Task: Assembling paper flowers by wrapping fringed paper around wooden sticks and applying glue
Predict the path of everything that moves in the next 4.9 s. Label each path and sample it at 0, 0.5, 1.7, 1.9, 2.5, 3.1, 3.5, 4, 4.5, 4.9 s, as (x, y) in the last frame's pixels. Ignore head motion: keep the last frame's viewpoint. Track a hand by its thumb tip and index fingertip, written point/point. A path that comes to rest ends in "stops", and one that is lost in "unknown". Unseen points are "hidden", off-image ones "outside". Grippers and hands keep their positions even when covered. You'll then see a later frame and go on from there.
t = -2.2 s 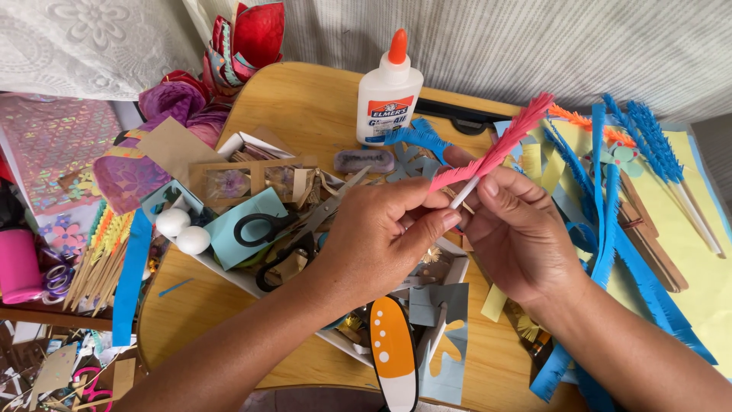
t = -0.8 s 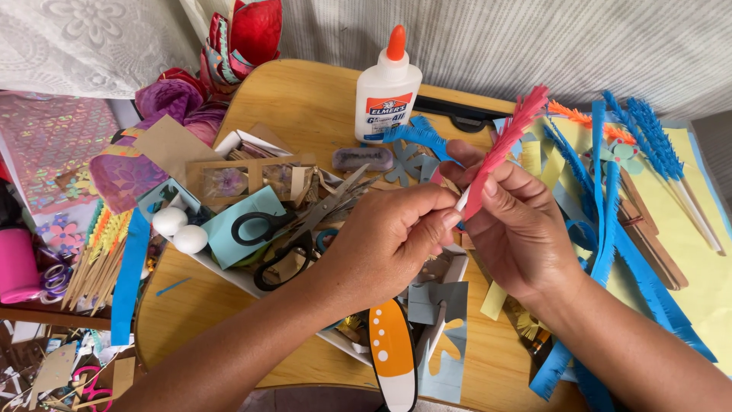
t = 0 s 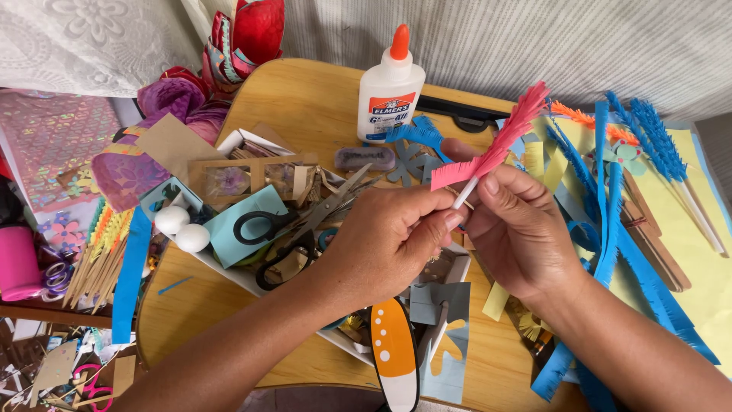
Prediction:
pink fringed paper flower on white stick: (501, 144) (506, 148) (515, 150) (515, 148) (513, 147) (515, 147) (511, 144) (509, 143) (507, 143) (504, 143)
left hand: (458, 214)/(445, 236) (461, 215)/(461, 226) (452, 208)/(461, 203) (453, 208)/(454, 210) (454, 210)/(458, 215) (453, 213)/(459, 225) (462, 218)/(444, 232) (456, 211)/(425, 236) (458, 211)/(449, 237) (463, 216)/(435, 237)

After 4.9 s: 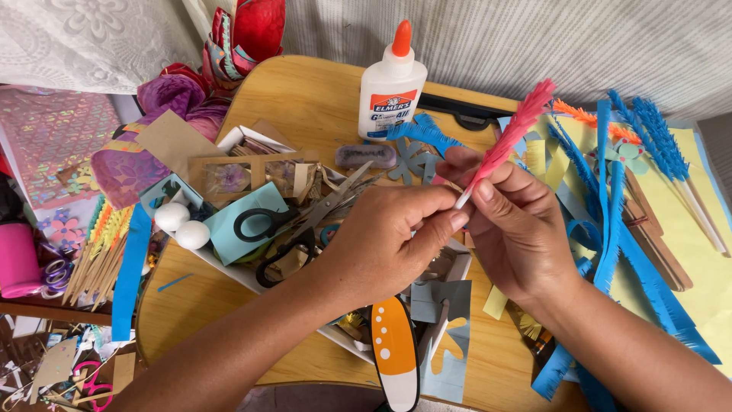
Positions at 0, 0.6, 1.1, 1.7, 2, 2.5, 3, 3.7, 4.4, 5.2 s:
pink fringed paper flower on white stick: (506, 142) (500, 139) (500, 139) (497, 139) (497, 140) (497, 140) (494, 142) (479, 152) (475, 157) (509, 137)
left hand: (464, 215)/(436, 236) (459, 210)/(435, 239) (457, 209)/(435, 247) (454, 212)/(428, 239) (454, 213)/(433, 239) (453, 215)/(425, 242) (451, 212)/(419, 237) (328, 109)/(334, 119) (344, 152)/(341, 155) (343, 156)/(343, 161)
right hand: (478, 188)/(466, 172) (477, 188)/(466, 172) (475, 189)/(463, 176) (476, 186)/(466, 169) (476, 187)/(465, 173) (476, 187)/(472, 167) (474, 188)/(470, 177) (468, 185)/(464, 174) (468, 189)/(457, 181) (499, 167)/(495, 163)

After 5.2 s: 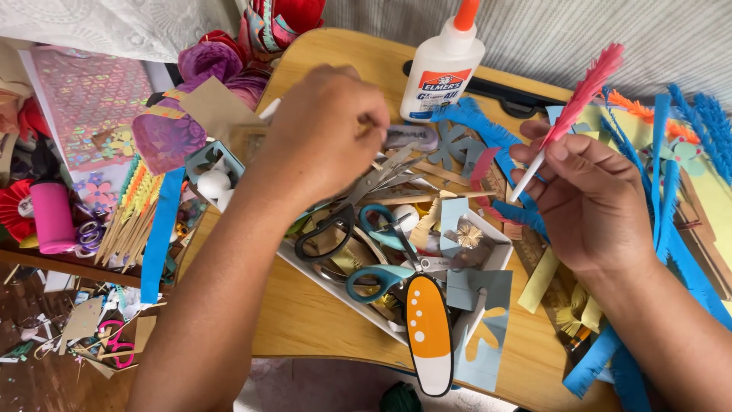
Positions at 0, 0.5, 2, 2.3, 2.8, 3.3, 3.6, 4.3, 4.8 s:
pink fringed paper flower on white stick: (567, 119) (560, 121) (565, 117) (566, 116) (572, 112) (649, 96) (676, 81) (700, 79) (701, 66)
left hand: (385, 131)/(384, 136) (386, 156)/(385, 162) (360, 114)/(375, 113) (382, 131)/(401, 125) (407, 153)/(402, 163) (397, 133)/(393, 141) (369, 105)/(370, 108) (343, 94)/(359, 84) (430, 180)/(434, 178)
right hand: (552, 152)/(549, 147) (545, 154)/(542, 151) (554, 148)/(550, 144) (553, 147)/(549, 140) (558, 144)/(554, 136) (648, 107)/(649, 112) (669, 94)/(660, 98) (698, 86)/(680, 93) (691, 81)/(678, 96)

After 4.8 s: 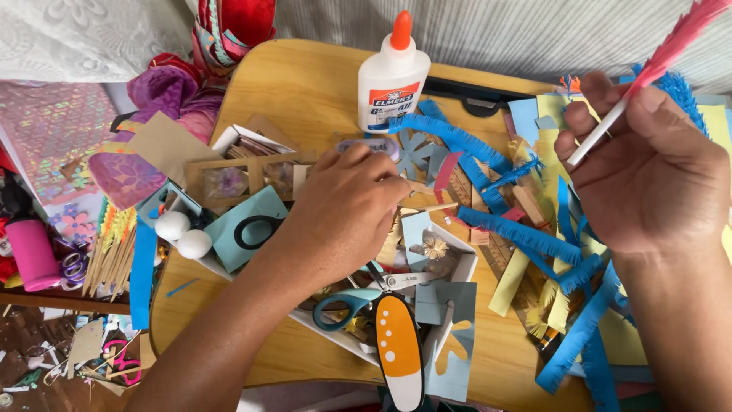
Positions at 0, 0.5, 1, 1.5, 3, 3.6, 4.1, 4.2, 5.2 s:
pink fringed paper flower on white stick: (646, 78) (615, 92) (611, 77) (596, 94) (582, 92) (583, 91) (571, 94) stops
white cardboard box of craft supplies: (317, 243) (317, 243) (317, 243) (317, 243) (307, 276) (312, 271) stops
black-handled scissors: (291, 274) (291, 274) (291, 274) (291, 274) (291, 274) (291, 274) (291, 274) (291, 274) (292, 243)
left hand: (394, 200)/(398, 197) (394, 216)/(422, 221) (379, 224)/(387, 238) (263, 127)/(279, 112) (354, 200)/(367, 165) (362, 180)/(377, 176) (333, 162)/(354, 169) (333, 161)/(351, 167) (367, 165)/(348, 172)
right hand: (638, 94)/(627, 108) (614, 103)/(609, 113) (604, 101)/(598, 107) (596, 104)/(580, 112) (579, 113)/(575, 116) (575, 119)/(566, 118) (560, 131)/(555, 135) (561, 130)/(555, 135) (554, 135)/(552, 134)

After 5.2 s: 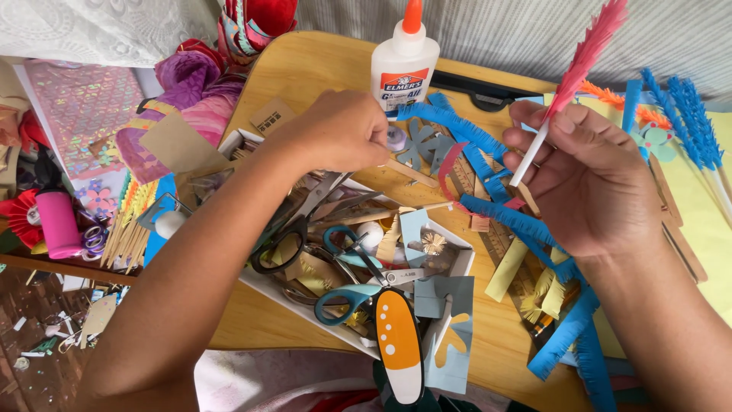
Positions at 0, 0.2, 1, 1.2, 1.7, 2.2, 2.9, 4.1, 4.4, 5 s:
pink fringed paper flower on white stick: (568, 88) (566, 90) (567, 90) (565, 93) (553, 106) (549, 109) (560, 104) (604, 83) (603, 83) (580, 83)
black-handled scissors: (302, 216) (302, 216) (292, 247) stops
left hand: (377, 152)/(359, 157) (373, 151)/(367, 161) (353, 144)/(348, 147) (385, 176)/(381, 183) (394, 175)/(389, 196) (396, 210)/(386, 215) (384, 228)/(394, 216) (380, 174)/(398, 166) (377, 161)/(410, 169) (428, 168)/(436, 158)
right hand: (555, 125)/(553, 124) (554, 125)/(548, 123) (558, 125)/(554, 128) (557, 123)/(552, 127) (552, 123)/(547, 130) (554, 122)/(553, 139) (560, 122)/(555, 128) (606, 96)/(600, 115) (606, 96)/(601, 111) (569, 115)/(566, 125)

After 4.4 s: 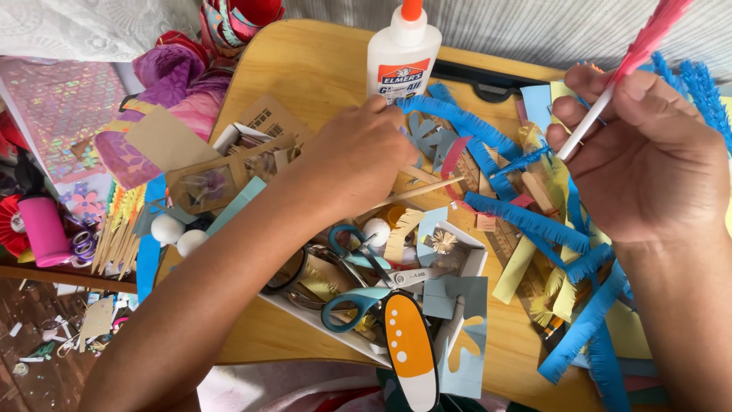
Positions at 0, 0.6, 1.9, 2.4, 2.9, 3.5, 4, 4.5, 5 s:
pink fringed paper flower on white stick: (626, 70) (599, 70) (491, 156) (494, 155) (495, 153) (495, 153) (497, 151) (488, 160) (485, 160)
tiny white piece of tape: hidden (443, 155) (444, 179) (441, 180) (445, 184) hidden hidden hidden hidden
left hand: (377, 157)/(411, 164) (434, 166)/(441, 155) (438, 169)/(434, 177) (444, 177)/(434, 176) (439, 169)/(441, 178) (456, 176)/(451, 186) (457, 190)/(443, 200) (444, 177)/(436, 186) (453, 185)/(427, 189)
right hand: (629, 84)/(622, 101) (586, 105)/(583, 116) (489, 189)/(467, 177) (495, 186)/(469, 175) (495, 184)/(470, 173) (497, 182)/(480, 170) (482, 191)/(474, 174) (470, 203)/(468, 180) (473, 200)/(463, 180)

